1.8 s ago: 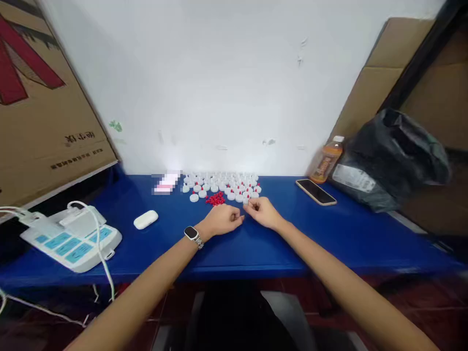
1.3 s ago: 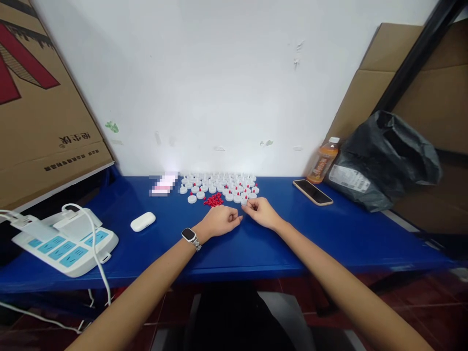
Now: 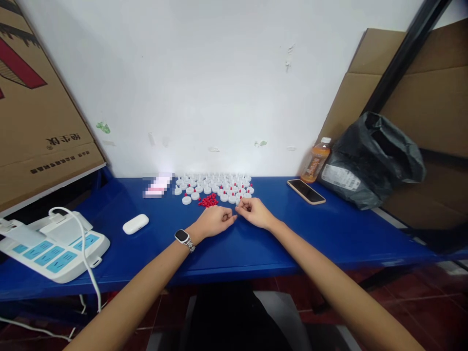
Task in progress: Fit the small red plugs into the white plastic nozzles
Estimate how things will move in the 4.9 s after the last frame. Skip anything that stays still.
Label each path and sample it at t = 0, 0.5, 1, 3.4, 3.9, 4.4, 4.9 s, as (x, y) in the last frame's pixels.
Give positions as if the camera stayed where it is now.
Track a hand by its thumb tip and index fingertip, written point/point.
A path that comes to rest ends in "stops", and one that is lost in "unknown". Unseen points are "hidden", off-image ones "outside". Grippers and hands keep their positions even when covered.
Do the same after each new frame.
white plastic nozzle: hidden hidden hidden (226, 200) (227, 205) (233, 206) (233, 206)
right hand: (236, 210)/(241, 214) (236, 210)/(241, 214) (243, 202)/(247, 206) (224, 201)/(224, 202) (225, 205)/(225, 207) (233, 200)/(233, 196) (234, 191)/(234, 193)

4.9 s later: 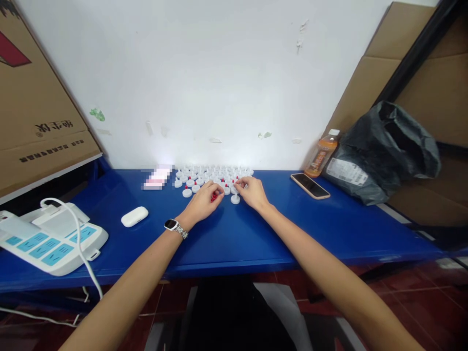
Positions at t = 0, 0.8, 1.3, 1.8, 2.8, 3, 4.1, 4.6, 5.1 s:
white plastic nozzle: (235, 188) (235, 190) (231, 194) (230, 190) (235, 199) (235, 199) (235, 199) (240, 193) hidden
left hand: (223, 194)/(224, 195) (234, 200)/(232, 202) (230, 195)/(227, 201) (230, 188)/(227, 201) (218, 191)/(218, 194) (220, 191)/(219, 195) (223, 195)/(222, 199) (225, 196)/(222, 200) (219, 192)/(218, 197)
right hand: (236, 184)/(236, 186) (233, 189)/(229, 185) (232, 189)/(227, 190) (231, 190)/(230, 191) (237, 185)/(236, 182) (234, 181)/(235, 182) (236, 189)/(232, 185) (243, 192)/(240, 188) (225, 187)/(226, 187)

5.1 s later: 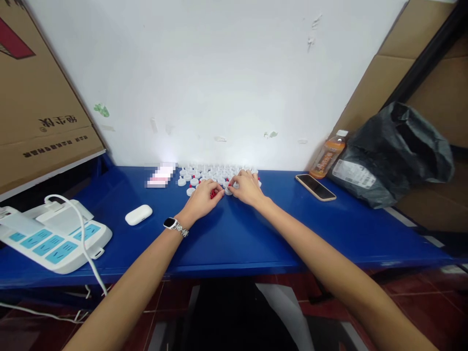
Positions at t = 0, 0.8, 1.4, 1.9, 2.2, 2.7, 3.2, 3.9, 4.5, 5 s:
white plastic nozzle: (230, 189) (236, 191) (243, 187) (236, 193) (237, 194) (237, 194) (237, 194) hidden hidden hidden
white plastic nozzle: hidden hidden hidden hidden hidden hidden (230, 180) (234, 195) (232, 193) (230, 187)
left hand: (224, 192)/(222, 196) (234, 192)/(233, 197) (207, 171)/(210, 186) (221, 190)/(223, 189) (217, 190)/(218, 191) (218, 191)/(218, 193) (219, 188)/(218, 192) (232, 190)/(228, 200) (228, 187)/(225, 197) (229, 187)/(225, 198)
right hand: (229, 187)/(230, 187) (237, 184)/(234, 189) (239, 186)/(239, 188) (232, 189)/(231, 189) (230, 184)/(227, 186) (227, 183)/(229, 183) (230, 172)/(230, 173) (234, 183)/(234, 189) (230, 184)/(232, 190) (232, 185)/(231, 192)

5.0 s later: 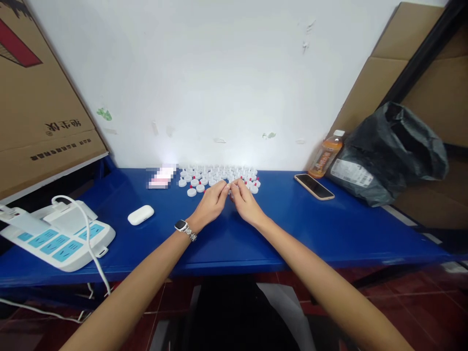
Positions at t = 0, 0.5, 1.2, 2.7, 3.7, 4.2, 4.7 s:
white plastic nozzle: (230, 187) (236, 190) (230, 198) (230, 195) hidden hidden hidden
white plastic nozzle: hidden hidden hidden (230, 182) (230, 191) (229, 194) (235, 198)
left hand: (229, 187)/(225, 198) (209, 173)/(208, 188) (222, 191)/(221, 194) (225, 185)/(225, 190) (228, 185)/(226, 196) (218, 183)/(216, 189) (217, 188)/(219, 189)
right hand: (232, 185)/(231, 192) (234, 189)/(233, 189) (231, 196)/(229, 198) (235, 178)/(230, 181) (231, 183)/(232, 190) (230, 192)/(229, 193) (235, 195)/(235, 196)

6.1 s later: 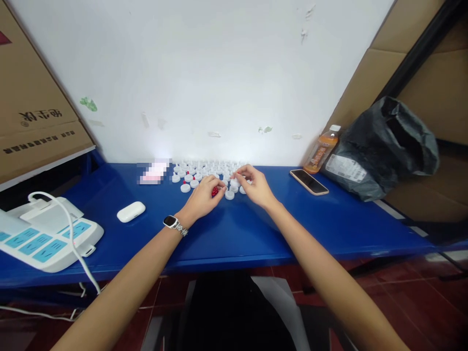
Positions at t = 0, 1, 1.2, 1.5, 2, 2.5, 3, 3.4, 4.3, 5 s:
white plastic nozzle: (234, 182) (230, 191) (230, 186) (225, 186) (223, 188) (227, 194) (234, 190) (227, 195) hidden hidden
left hand: (226, 189)/(226, 191) (228, 187)/(225, 195) (229, 186)/(226, 196) (224, 179)/(222, 194) (222, 176)/(215, 193) (223, 179)/(222, 194) (209, 170)/(206, 186) (216, 188)/(217, 187) (226, 195)/(226, 195) (222, 184)/(224, 185)
right hand: (237, 175)/(235, 175) (231, 180)/(230, 186) (231, 182)/(230, 187) (224, 189)/(223, 184) (221, 193)/(220, 186) (223, 185)/(227, 194) (230, 190)/(232, 193) (226, 189)/(226, 189) (231, 190)/(231, 187) (237, 170)/(240, 172)

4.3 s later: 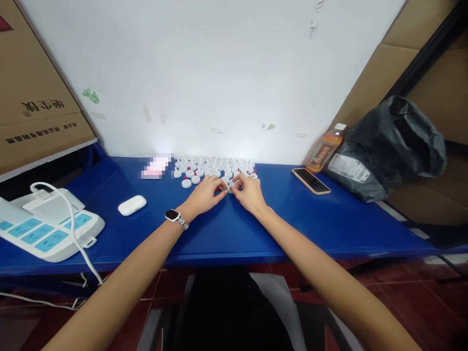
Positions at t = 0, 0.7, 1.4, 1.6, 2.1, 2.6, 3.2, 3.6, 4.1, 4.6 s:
white plastic nozzle: hidden (238, 172) (231, 173) (226, 180) (236, 185) (224, 183) (226, 190) (226, 195) (229, 192) (231, 188)
small red plug: hidden hidden hidden (220, 178) (231, 183) (230, 185) (228, 188) (228, 189) (230, 186) (232, 183)
left hand: (227, 192)/(226, 191) (223, 181)/(224, 181) (230, 179)/(228, 174) (233, 188)/(223, 181) (231, 184)/(230, 186) (223, 174)/(216, 186) (216, 182)/(217, 182) (217, 183)/(217, 184) (221, 179)/(224, 179) (215, 180)/(223, 180)
right hand: (232, 187)/(232, 183) (239, 167)/(241, 168) (233, 165)/(234, 167) (227, 174)/(224, 176) (232, 179)/(234, 169) (223, 182)/(223, 191) (223, 187)/(225, 188) (226, 194)/(225, 195) (229, 191)/(228, 191) (232, 188)/(231, 185)

